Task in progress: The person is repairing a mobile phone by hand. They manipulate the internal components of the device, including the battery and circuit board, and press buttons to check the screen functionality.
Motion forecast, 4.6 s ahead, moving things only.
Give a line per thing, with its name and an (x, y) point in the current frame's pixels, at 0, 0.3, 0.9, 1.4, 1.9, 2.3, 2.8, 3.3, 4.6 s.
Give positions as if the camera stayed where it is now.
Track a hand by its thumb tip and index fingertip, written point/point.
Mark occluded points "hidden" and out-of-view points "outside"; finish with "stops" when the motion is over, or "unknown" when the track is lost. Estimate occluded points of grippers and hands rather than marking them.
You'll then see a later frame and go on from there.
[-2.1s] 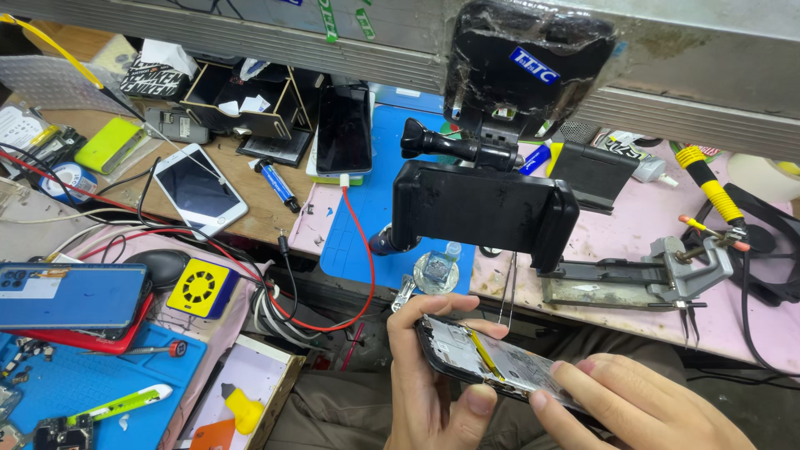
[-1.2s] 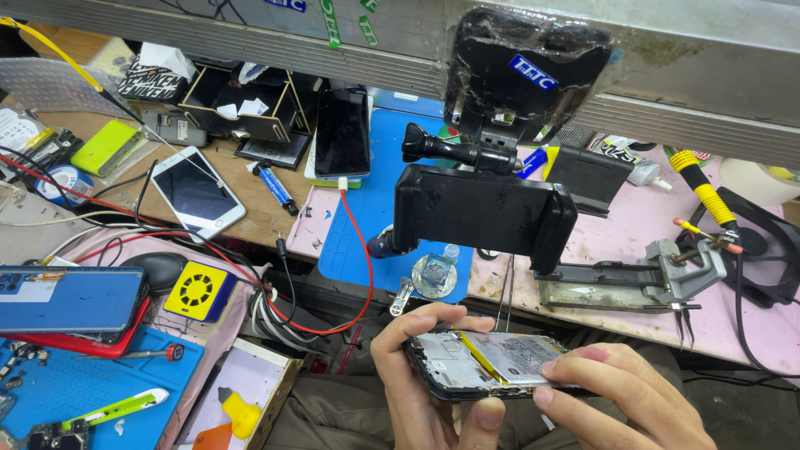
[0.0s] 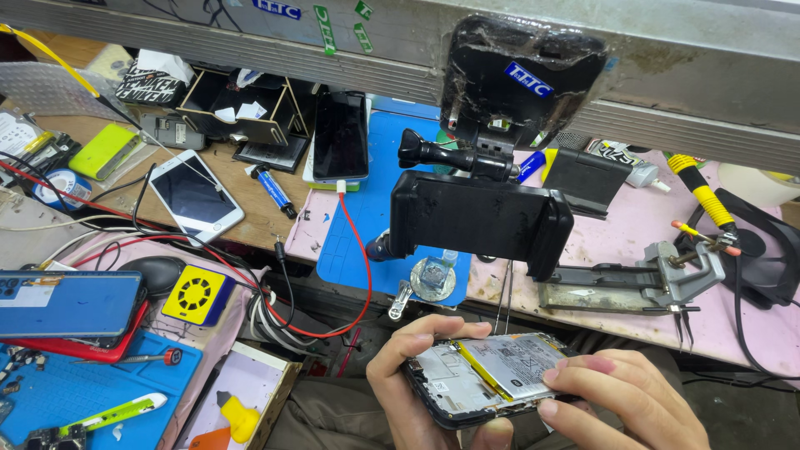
opened black phone with exposed battery: (490, 375) (487, 373) (489, 370) (474, 379) (476, 381) (488, 390) (484, 390) (499, 374) (515, 387)
left hand: (505, 410)/(424, 332) (496, 412)/(420, 330) (474, 397)/(422, 326) (460, 395)/(438, 308) (473, 402)/(448, 310) (484, 409)/(465, 318) (464, 378)/(456, 304) (471, 396)/(421, 337) (497, 386)/(479, 377)
right hand: (554, 413)/(543, 393) (549, 416)/(543, 398) (552, 430)/(543, 403) (515, 430)/(509, 383) (506, 423)/(507, 389) (511, 429)/(497, 347) (515, 421)/(483, 342) (509, 428)/(507, 350) outside/(515, 356)

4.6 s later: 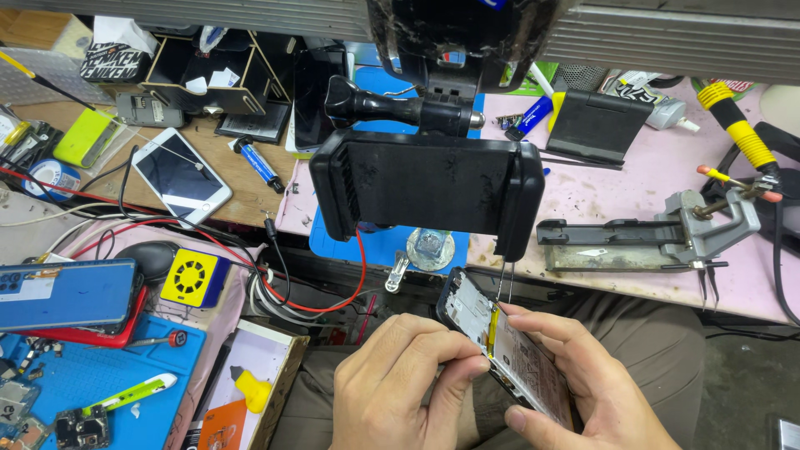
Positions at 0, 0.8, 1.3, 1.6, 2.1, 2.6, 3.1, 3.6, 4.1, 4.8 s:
opened black phone with exposed battery: (510, 354) (506, 351) (494, 347) (491, 350) (471, 357) (403, 395) (255, 447) (249, 435) (311, 419) (336, 406)
black phone circuit board: (82, 427) (82, 427) (82, 427) (82, 427) (82, 427) (82, 427) (82, 427) outside outside outside
left hand: (487, 357)/(467, 348) (509, 397)/(439, 273) (520, 392)/(435, 279) (521, 398)/(432, 291) (500, 396)/(412, 299) (393, 443)/(360, 321) outside/(144, 393) outside/(50, 434) outside outside
right hand: (515, 415)/(512, 320) (515, 403)/(504, 345) (533, 387)/(526, 372) (527, 378)/(523, 369) (497, 392)/(500, 385) (495, 338)/(489, 325) (300, 431)/(273, 412) outside/(239, 407) (336, 445)/(299, 386) (359, 433)/(329, 359)

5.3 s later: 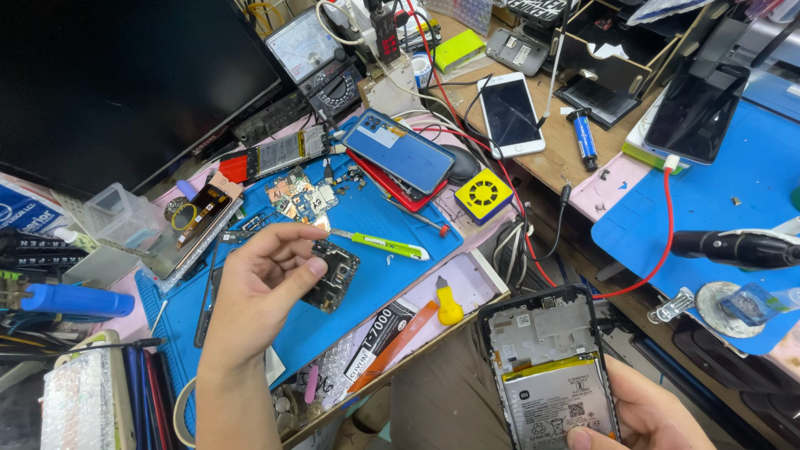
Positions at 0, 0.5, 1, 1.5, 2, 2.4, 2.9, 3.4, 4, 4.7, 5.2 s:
opened black phone with exposed battery: (552, 381) (539, 387) (543, 386) (544, 385) (542, 384) (542, 386) (546, 385) (547, 385) (544, 389) (562, 384) (570, 379)
black phone circuit board: (325, 275) (506, 322) (546, 323) (549, 325) (536, 327) (529, 330) (528, 332) (535, 332) (546, 332) (545, 326) (555, 321)
left hand: (324, 267)/(323, 236) (504, 312)/(520, 278) (543, 328)/(566, 290) (539, 328)/(564, 289) (531, 321)/(556, 291) (524, 324)/(553, 292) (529, 325)/(554, 291) (518, 342)/(558, 294) (520, 345)/(570, 297) (525, 309)/(568, 244) (502, 327)/(518, 289)
right hand: (573, 429)/(566, 355) (562, 430)/(547, 367) (562, 424)/(549, 359) (563, 427)/(546, 362) (563, 425)/(548, 362) (562, 429)/(545, 366) (574, 429)/(552, 362) (573, 426)/(557, 362) (571, 430)/(561, 364) (582, 429)/(579, 357) (584, 419)/(581, 347)

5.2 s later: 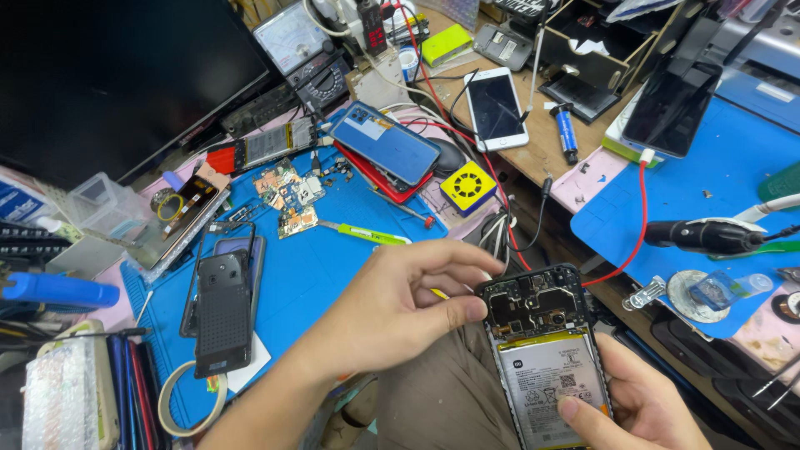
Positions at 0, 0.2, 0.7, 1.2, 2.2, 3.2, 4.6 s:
opened black phone with exposed battery: (546, 363) (547, 356) (542, 344) (538, 350) (535, 363) (532, 370) (568, 395)
black phone circuit board: (531, 306) (533, 298) (530, 295) (529, 305) (527, 311) (527, 317) (563, 342)
left hand: (479, 311)/(495, 274) (482, 309)/(490, 273) (486, 302)/(487, 273) (481, 305)/(484, 285) (492, 311)/(498, 270) (493, 311)/(500, 291) (539, 336)/(543, 327)
right hand: (561, 402)/(559, 333) (561, 401)/(595, 292) (549, 386)/(587, 292) (551, 390)/(576, 292) (548, 403)/(570, 292) (551, 405)/(578, 302) (609, 352)/(586, 327)

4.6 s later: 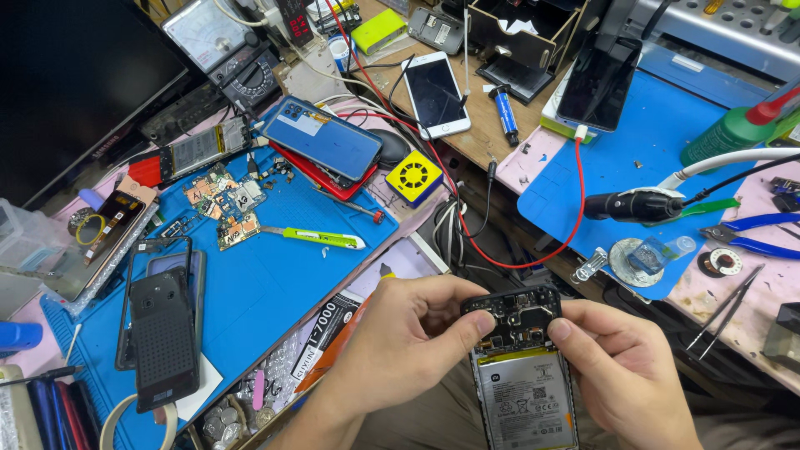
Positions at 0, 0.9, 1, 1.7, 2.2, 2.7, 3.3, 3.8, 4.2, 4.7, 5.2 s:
opened black phone with exposed battery: (522, 375) (532, 328) (535, 331) (538, 328) (540, 329) (538, 331) (521, 295) (510, 305) (508, 302) (507, 306) (498, 301)
black phone circuit board: (515, 323) (534, 295) (539, 299) (540, 294) (544, 295) (538, 298) (496, 256) (485, 263) (485, 260) (484, 266) (472, 260)
left hand: (488, 322)/(493, 312) (516, 317)/(513, 292) (520, 320)/(519, 292) (518, 314)/(515, 288) (525, 314)/(520, 290) (523, 312)/(516, 291) (474, 271)/(478, 259) (461, 272)/(463, 261) (460, 274)/(462, 261) (464, 281)/(462, 264) (455, 272)/(456, 260)
right hand: (559, 327)/(537, 304) (525, 334)/(519, 280) (531, 334)/(519, 282) (529, 335)/(526, 287) (529, 336)/(523, 282) (521, 337)/(524, 292) (480, 351)/(490, 306) (472, 367)/(508, 299) (470, 381)/(531, 282) (468, 379)/(528, 275) (478, 364)/(512, 268)

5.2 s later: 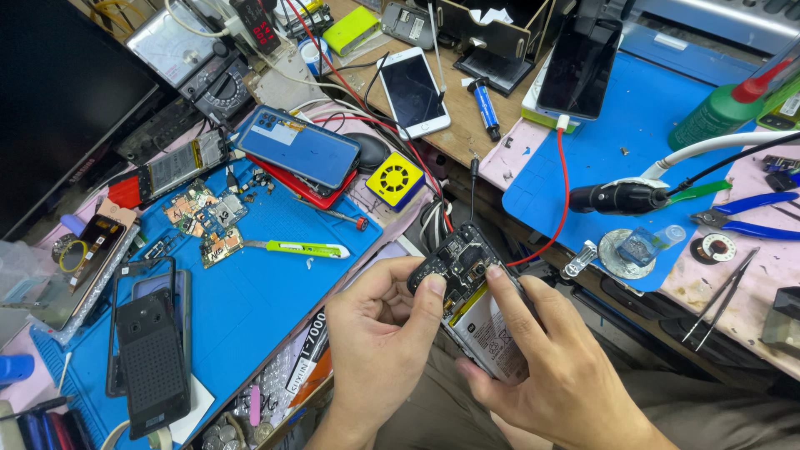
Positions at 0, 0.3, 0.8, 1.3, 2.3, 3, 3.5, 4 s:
opened black phone with exposed battery: (485, 309) (486, 321) (504, 346) (504, 345) (493, 342) (509, 350) (516, 354) (525, 361)
black phone circuit board: (456, 267) (456, 280) (484, 305) (482, 305) (461, 299) (481, 309) (488, 306) hidden
left hand: (438, 283)/(440, 269) (431, 287)/(434, 272) (457, 319)/(458, 297) (454, 319)/(454, 301) (429, 307)/(429, 292) (450, 327)/(452, 303) (488, 323)/(485, 283) (522, 335)/(526, 313)
right hand: (471, 371)/(497, 273) (491, 406)/(530, 291) (538, 329)/(527, 289) (542, 329)/(539, 291) (540, 345)/(518, 308) (552, 333)/(538, 308) (542, 335)/(528, 308) (541, 336)/(529, 313)

